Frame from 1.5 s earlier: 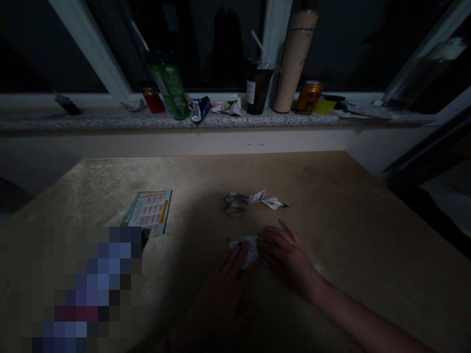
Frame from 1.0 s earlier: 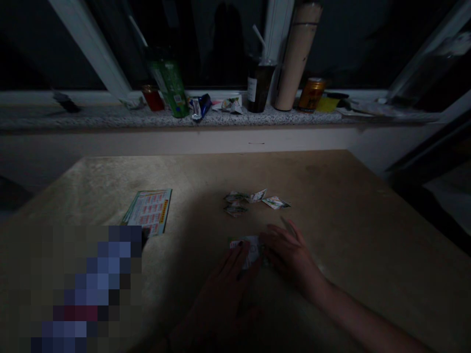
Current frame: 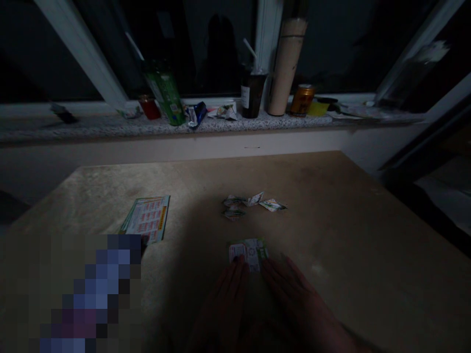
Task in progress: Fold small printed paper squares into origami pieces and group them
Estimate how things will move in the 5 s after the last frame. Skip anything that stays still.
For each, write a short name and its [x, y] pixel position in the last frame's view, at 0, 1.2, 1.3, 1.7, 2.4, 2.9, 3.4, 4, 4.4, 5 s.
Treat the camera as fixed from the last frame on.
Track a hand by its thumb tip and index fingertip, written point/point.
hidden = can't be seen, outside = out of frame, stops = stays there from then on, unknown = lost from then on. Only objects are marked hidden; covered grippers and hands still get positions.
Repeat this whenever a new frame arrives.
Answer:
small green and white printed paper square: [248, 255] [248, 255] [248, 255] [249, 256] [253, 261] [254, 263] [254, 261] [250, 260] [250, 255] [249, 251]
left hand: [259, 320]/[252, 270] [259, 321]/[252, 272] [259, 319]/[252, 272] [261, 322]/[255, 270] [249, 297]/[246, 259] [249, 291]/[247, 246] [250, 284]/[247, 250] [244, 279]/[248, 259] [241, 290]/[246, 245] [258, 318]/[259, 266]
right hand: [274, 316]/[260, 275] [268, 324]/[254, 275] [267, 322]/[254, 275] [271, 316]/[256, 275] [266, 325]/[249, 297] [265, 297]/[244, 246] [263, 285]/[245, 251] [260, 284]/[249, 267] [259, 257]/[250, 251] [254, 248]/[248, 244]

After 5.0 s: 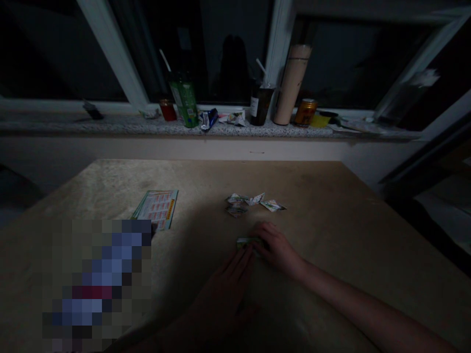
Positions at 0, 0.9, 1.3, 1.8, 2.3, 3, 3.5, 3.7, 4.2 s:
right hand: [253, 243]/[248, 239] [254, 240]/[253, 240] [255, 237]/[260, 238] [254, 237]/[260, 237] [253, 236]/[260, 237] [263, 279]/[252, 258] [271, 272]/[262, 258] [269, 273]/[260, 257] [267, 275]/[258, 263]

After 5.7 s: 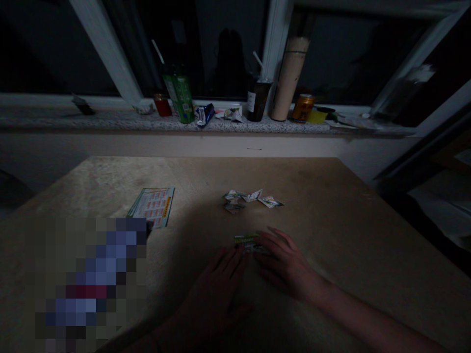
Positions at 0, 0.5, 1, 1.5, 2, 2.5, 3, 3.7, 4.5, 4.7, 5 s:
left hand: [246, 307]/[250, 259] [244, 298]/[248, 258] [240, 295]/[244, 258] [241, 296]/[246, 259] [244, 292]/[244, 258] [241, 255]/[241, 234] [238, 257]/[245, 239] [241, 261]/[244, 235] [246, 285]/[246, 246] [244, 289]/[247, 247] [245, 292]/[248, 249]
right hand: [262, 270]/[254, 259] [264, 263]/[254, 259] [264, 263]/[255, 258] [265, 261]/[257, 259] [264, 262]/[256, 259] [254, 253]/[251, 253] [254, 252]/[243, 234] [255, 263]/[248, 242] [262, 257]/[255, 248] [261, 256]/[253, 248] [257, 252]/[251, 244]

